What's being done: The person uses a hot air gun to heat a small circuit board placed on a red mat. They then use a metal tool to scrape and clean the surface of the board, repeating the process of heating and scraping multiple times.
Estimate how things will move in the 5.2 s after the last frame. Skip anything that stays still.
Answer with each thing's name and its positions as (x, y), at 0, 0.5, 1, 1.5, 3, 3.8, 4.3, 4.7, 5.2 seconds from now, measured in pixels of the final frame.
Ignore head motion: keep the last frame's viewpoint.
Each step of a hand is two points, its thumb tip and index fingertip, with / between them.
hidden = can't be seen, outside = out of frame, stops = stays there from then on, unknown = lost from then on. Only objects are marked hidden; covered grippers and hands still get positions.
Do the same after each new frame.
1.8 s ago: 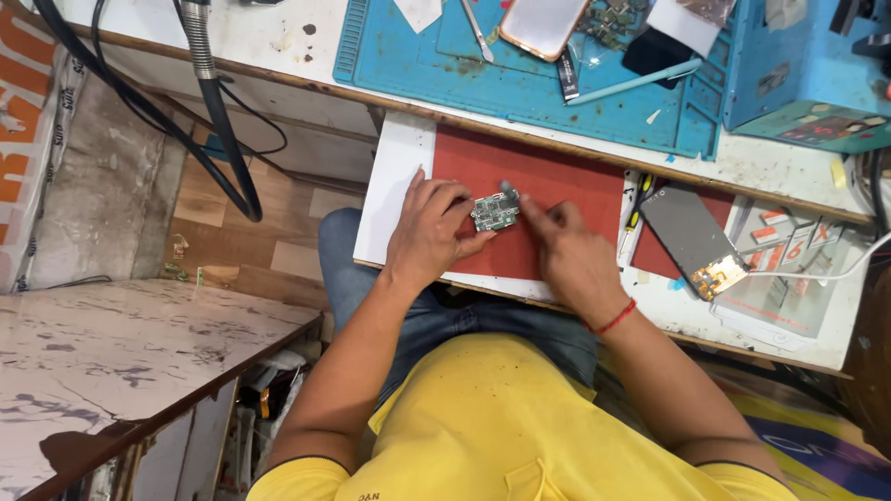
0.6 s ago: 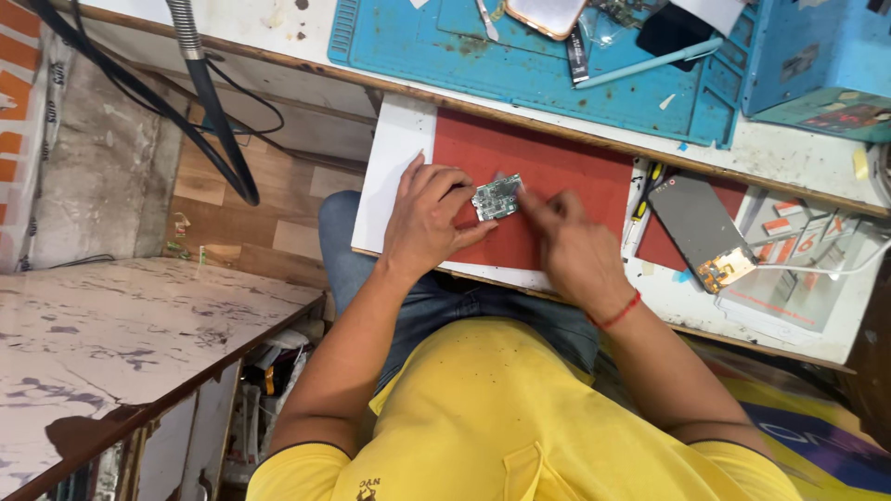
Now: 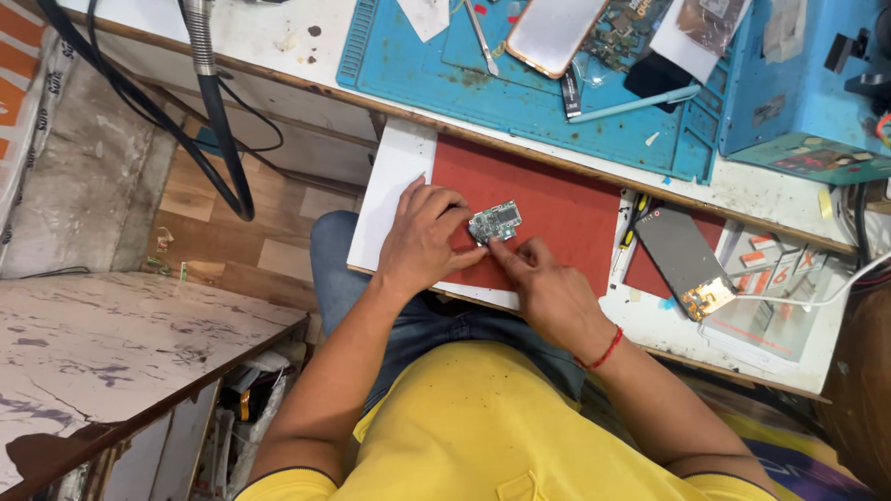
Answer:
purple toothbrush: (517, 266) (514, 260) (513, 274) (507, 266) (537, 238) (522, 258) (521, 261) (533, 235) (536, 233)
right hand: (532, 268)/(504, 223) (529, 262)/(505, 223) (514, 277)/(491, 238) (527, 268)/(501, 228) (533, 264)/(513, 227) (529, 270)/(506, 231) (525, 263)/(509, 228) (529, 263)/(510, 225) (524, 257)/(503, 222)

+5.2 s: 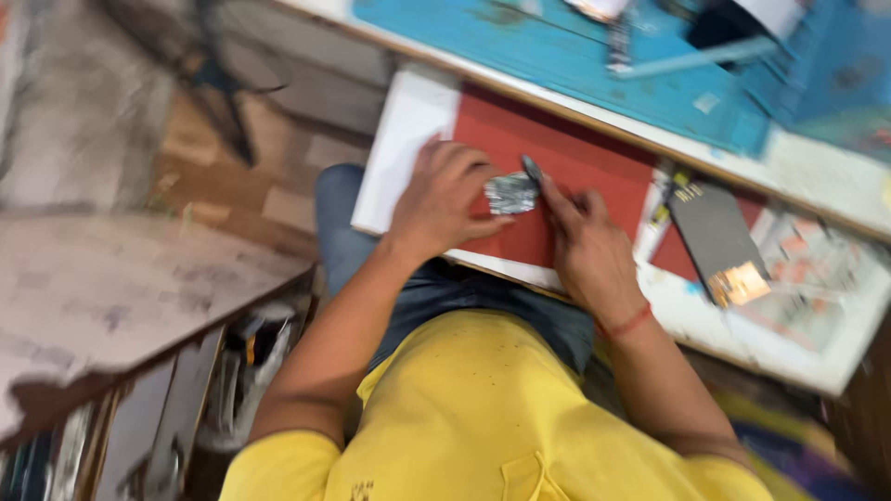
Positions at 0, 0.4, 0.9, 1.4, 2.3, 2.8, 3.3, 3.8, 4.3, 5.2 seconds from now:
purple toothbrush: (562, 207) (539, 228) (552, 218) (550, 207) (549, 223) (565, 212) (569, 203) (560, 204) (547, 207) (557, 220)

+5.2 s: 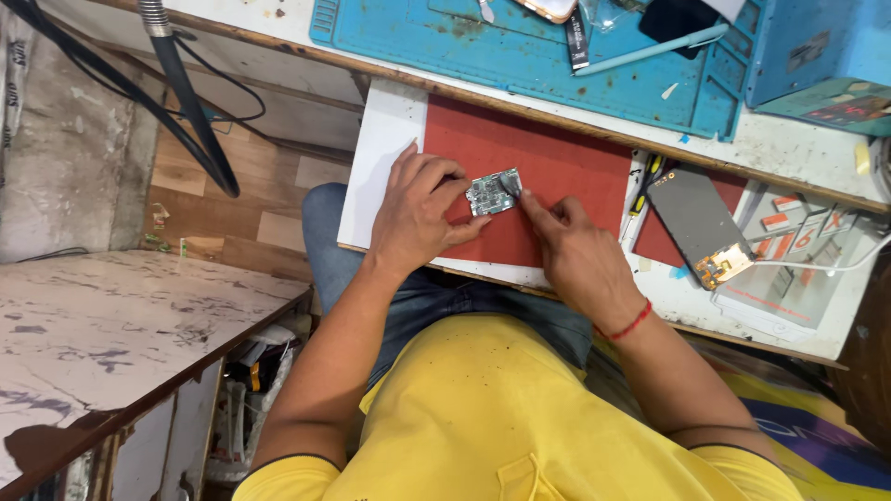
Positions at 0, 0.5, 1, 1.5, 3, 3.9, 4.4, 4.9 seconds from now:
purple toothbrush: (543, 220) (530, 206) (537, 223) (530, 231) (522, 245) (528, 218) (525, 223) (510, 238)
right hand: (545, 248)/(520, 204) (533, 240)/(510, 195) (538, 248)/(518, 203) (548, 248)/(519, 204) (532, 247)/(510, 209) (528, 242)/(505, 200) (528, 241)/(505, 199) (515, 244)/(499, 209)

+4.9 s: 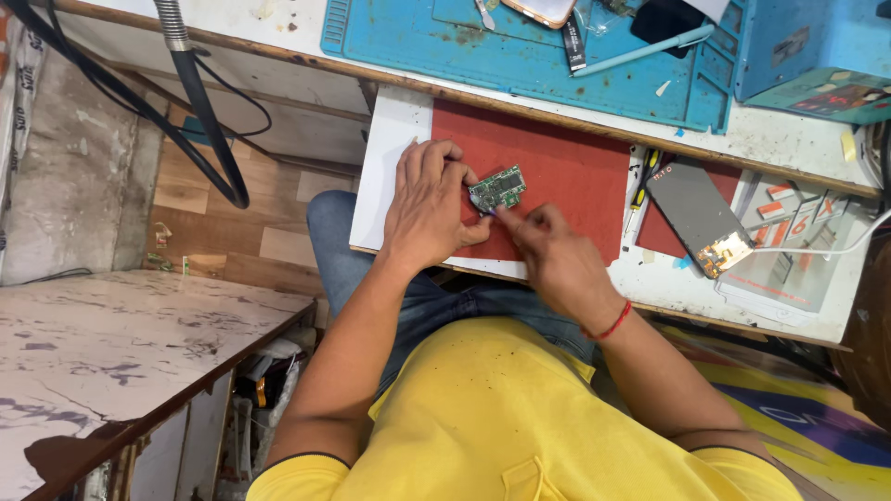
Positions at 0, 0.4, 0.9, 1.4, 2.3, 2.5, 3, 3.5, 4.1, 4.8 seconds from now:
purple toothbrush: (521, 232) (533, 218) (539, 206) (549, 199) (525, 224) (538, 205) (545, 196) (547, 196) (527, 229) (519, 224)
right hand: (525, 238)/(508, 204) (542, 233)/(520, 192) (540, 226)/(518, 188) (536, 226)/(518, 187) (535, 230)/(509, 193) (536, 231)/(512, 192) (529, 222)/(514, 187) (540, 222)/(517, 187) (536, 229)/(515, 194) (531, 224)/(506, 189)

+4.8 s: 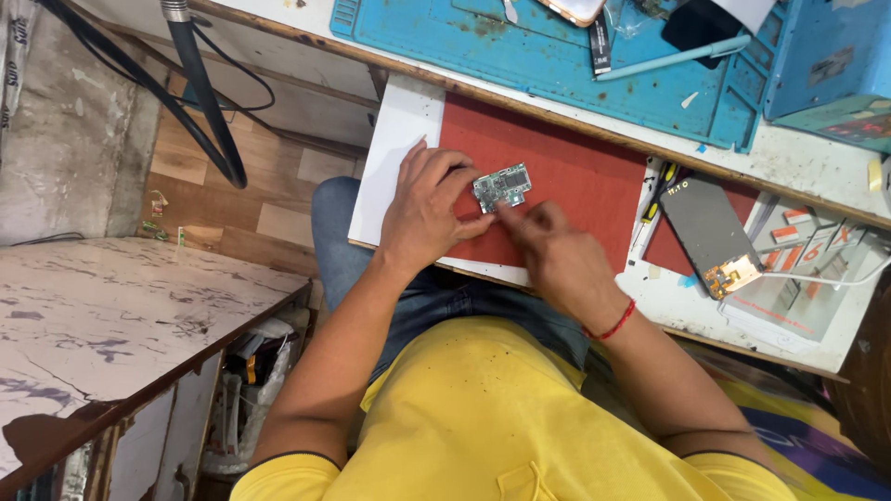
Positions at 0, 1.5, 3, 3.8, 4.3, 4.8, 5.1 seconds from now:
purple toothbrush: (521, 230) (521, 234) (524, 227) (525, 228) (523, 231) (523, 232) (540, 216)

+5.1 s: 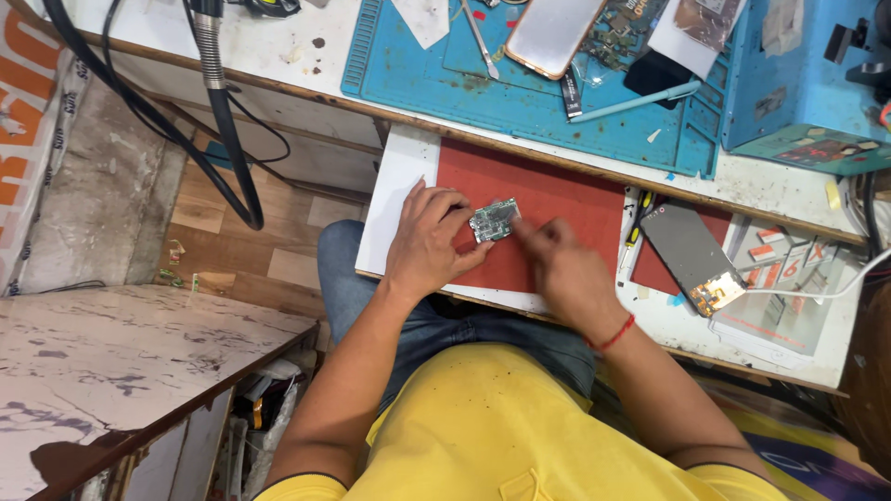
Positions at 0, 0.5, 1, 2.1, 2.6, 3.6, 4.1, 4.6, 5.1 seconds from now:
purple toothbrush: (533, 242) (532, 239) (521, 234) (517, 259) (517, 256) (568, 236) (585, 231) (620, 234) (620, 234)
black hot air gun with hose: (207, 6) (207, 6) (207, 6) (207, 6) (207, 6) (207, 6) outside (507, 246) (452, 250)
left hand: (485, 247)/(471, 214) (482, 247)/(469, 214) (479, 251)/(469, 206) (483, 253)/(468, 214) (479, 249)/(467, 215) (386, 144)/(318, 87) outside (464, 288)/(434, 261) (440, 248)/(447, 228)
right hand: (539, 263)/(512, 224) (526, 258)/(507, 221) (517, 254)/(496, 220) (530, 258)/(503, 223) (531, 262)/(504, 227) (569, 243)/(568, 214) (576, 239)/(586, 217) (509, 264)/(510, 219) (477, 273)/(495, 228)

